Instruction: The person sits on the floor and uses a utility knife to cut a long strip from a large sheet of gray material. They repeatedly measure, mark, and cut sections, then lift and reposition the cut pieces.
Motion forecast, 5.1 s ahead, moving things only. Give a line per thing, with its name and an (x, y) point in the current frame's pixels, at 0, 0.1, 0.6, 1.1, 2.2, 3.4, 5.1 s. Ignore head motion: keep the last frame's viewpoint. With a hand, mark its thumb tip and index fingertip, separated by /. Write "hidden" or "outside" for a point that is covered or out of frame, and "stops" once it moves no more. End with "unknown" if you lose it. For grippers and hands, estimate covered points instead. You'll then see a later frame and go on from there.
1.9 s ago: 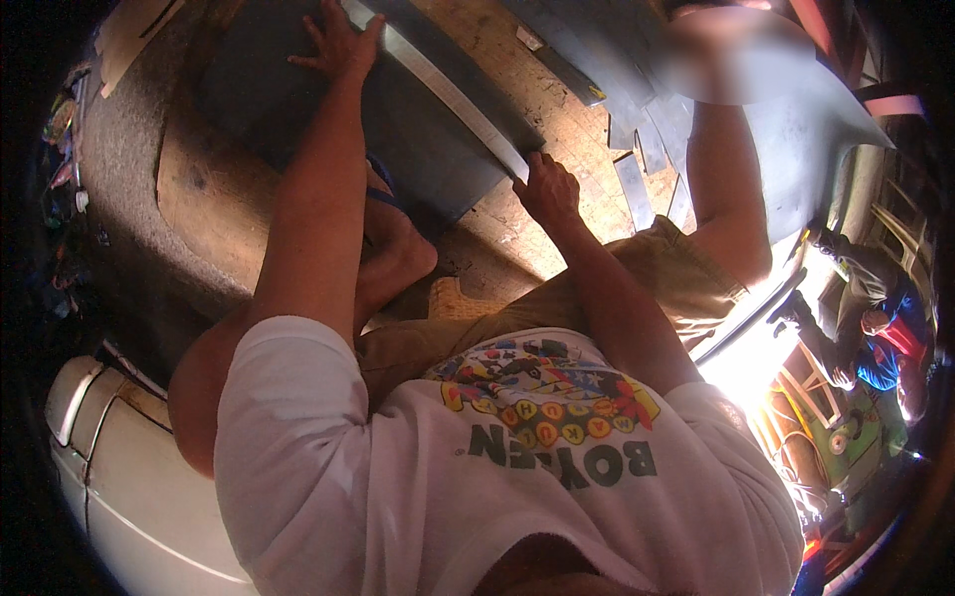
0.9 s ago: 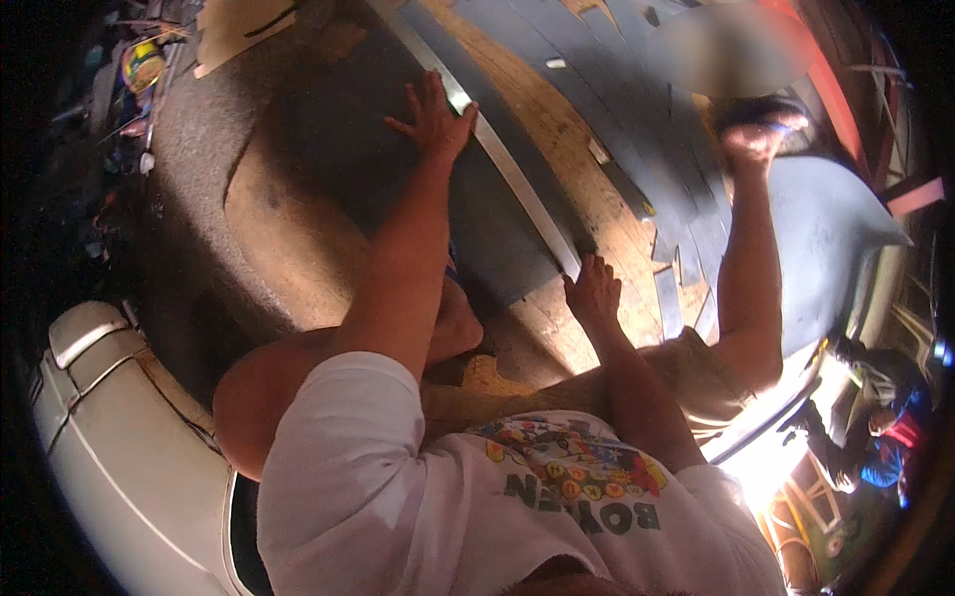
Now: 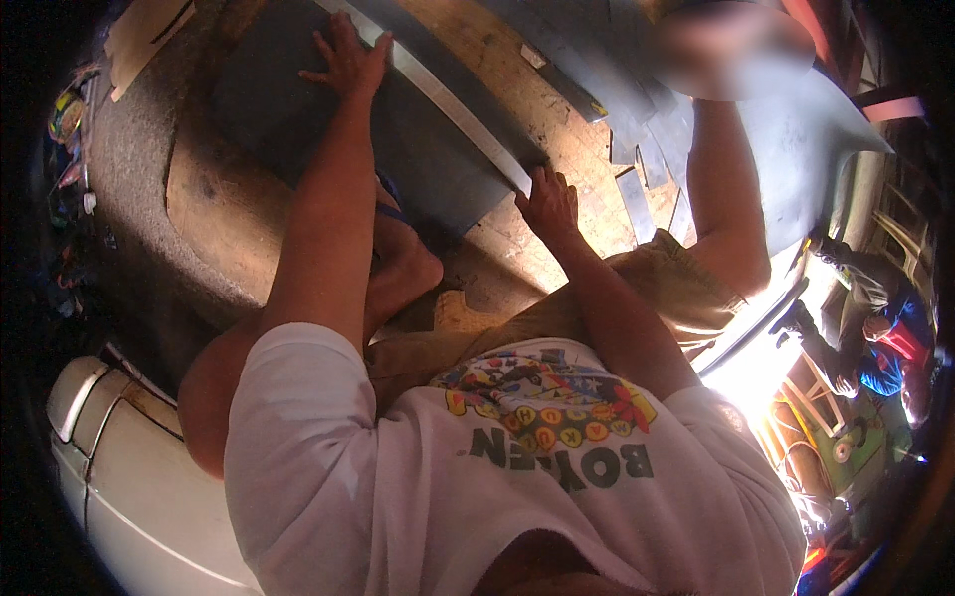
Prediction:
long steel ruler: (410, 69) (411, 69) (407, 61) (410, 58) (413, 62) (430, 72) (450, 66)
utility knife: (567, 85) (567, 85) (567, 85) (567, 85) (567, 85) (555, 75) outside
right hand: (520, 197)/(535, 174) (519, 197)/(535, 174) (523, 197)/(537, 175) (523, 194)/(538, 176) (521, 193)/(536, 172) (561, 97)/(576, 76) outside

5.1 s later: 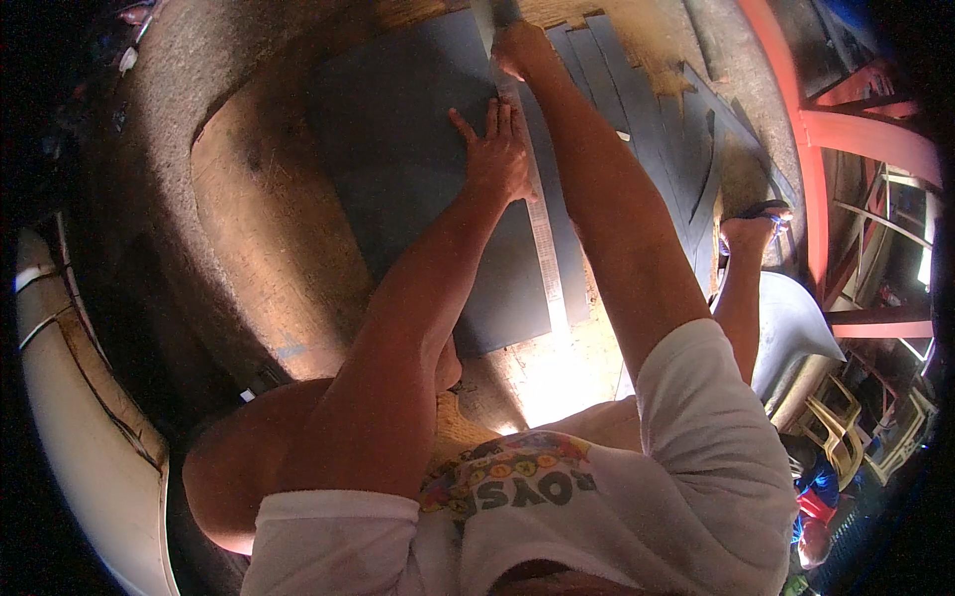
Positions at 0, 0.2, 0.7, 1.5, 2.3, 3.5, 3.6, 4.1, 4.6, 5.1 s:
utility knife: (507, 18) (509, 19) hidden hidden hidden (546, 195) (542, 195) (548, 190) (567, 287) (565, 282)
left hand: (529, 198)/(511, 107) (533, 198)/(517, 108) (527, 196)/(512, 108) (525, 189)/(521, 112) (530, 180)/(512, 105) (527, 201)/(515, 125) (525, 216)/(517, 148) (538, 234)/(524, 174) (544, 254)/(528, 180) (547, 264)/(537, 193)
right hand: (503, 55)/(507, 54) (505, 56)/(505, 52) (493, 58)/(501, 55) (513, 98)/(521, 94) (526, 161)/(539, 138) (542, 229)/(550, 225) (538, 227)/(545, 216) (545, 219)/(554, 204) (569, 312)/(574, 300) (565, 305)/(575, 293)

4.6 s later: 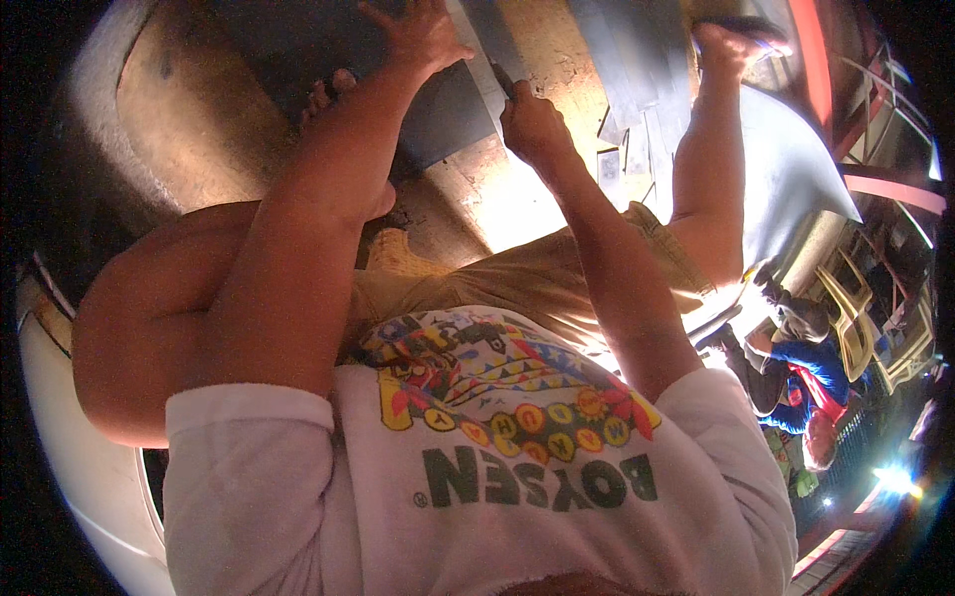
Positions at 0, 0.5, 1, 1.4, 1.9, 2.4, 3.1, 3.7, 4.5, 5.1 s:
utility knife: (504, 82) (504, 80) (502, 79) (527, 133) (535, 161) outside outside outside outside (483, 36)
left hand: (471, 53)/outside (478, 63)/outside (488, 84)/(457, 18) (494, 89)/(456, 22) (490, 97)/(459, 31) outside (437, 3)/outside (441, 6)/outside outside outside
right hand: (511, 108)/(518, 97) (506, 102)/(518, 90) (508, 106)/(516, 94) (527, 157)/(539, 150) (542, 187)/(552, 178) outside outside outside outside (490, 60)/(502, 51)

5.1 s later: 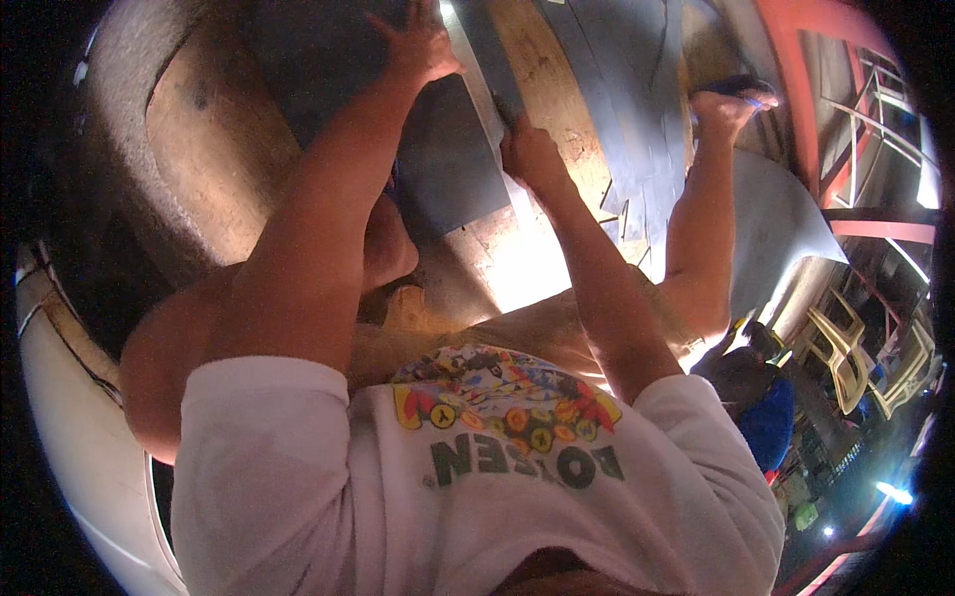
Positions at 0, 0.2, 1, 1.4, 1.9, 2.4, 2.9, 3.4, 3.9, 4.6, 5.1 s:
long steel ruler: (469, 67) (469, 67) (469, 67) (464, 55) (435, 63) (447, 69) (445, 62) (446, 71) (438, 76) (429, 85) (437, 81)
utility knife: (506, 115) (504, 109) (542, 221) (578, 172) (584, 152) stops
long gray strip: hidden hidden hidden (509, 90) (509, 90) (529, 77) (523, 66) (518, 69) (600, 172) (709, 325) (735, 207)
left hand: (459, 62)/outside (468, 81)/(447, 17) (483, 125)/(466, 62) (480, 131)/(486, 79) (446, 24)/outside outside outside outside outside (459, 117)/(461, 68) (691, 204)/(693, 221)
right hand: (509, 136)/(520, 127) (510, 134)/(517, 124) (544, 246)/(557, 240) (580, 195)/(594, 191) (527, 33)/(533, 10) outside outside outside (657, 240)/(660, 235) (783, 472)/(798, 460) (864, 341)/(878, 317)

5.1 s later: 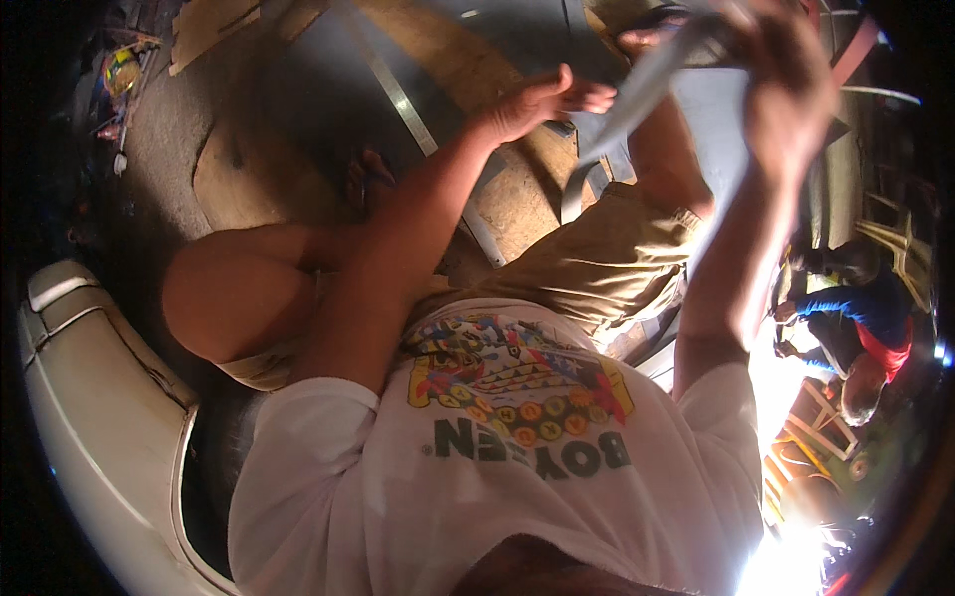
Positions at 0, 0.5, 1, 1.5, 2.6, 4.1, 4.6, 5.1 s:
long steel ruler: (409, 116) (409, 116) (409, 116) (409, 116) (409, 116) (380, 81) (387, 98) (465, 44)
long gray strip: (654, 77) (506, 34) (396, 21) outside outside hidden hidden hidden
left hand: (575, 70)/(609, 96) (516, 0)/(535, 4) outside unknown
right hand: (749, 20)/outside (549, 108)/(527, 106) (538, 154)/(516, 123) (565, 148)/(527, 102) (541, 115)/(533, 92) (449, 189)/(465, 166) (430, 190)/(448, 169) (517, 94)/(540, 83)

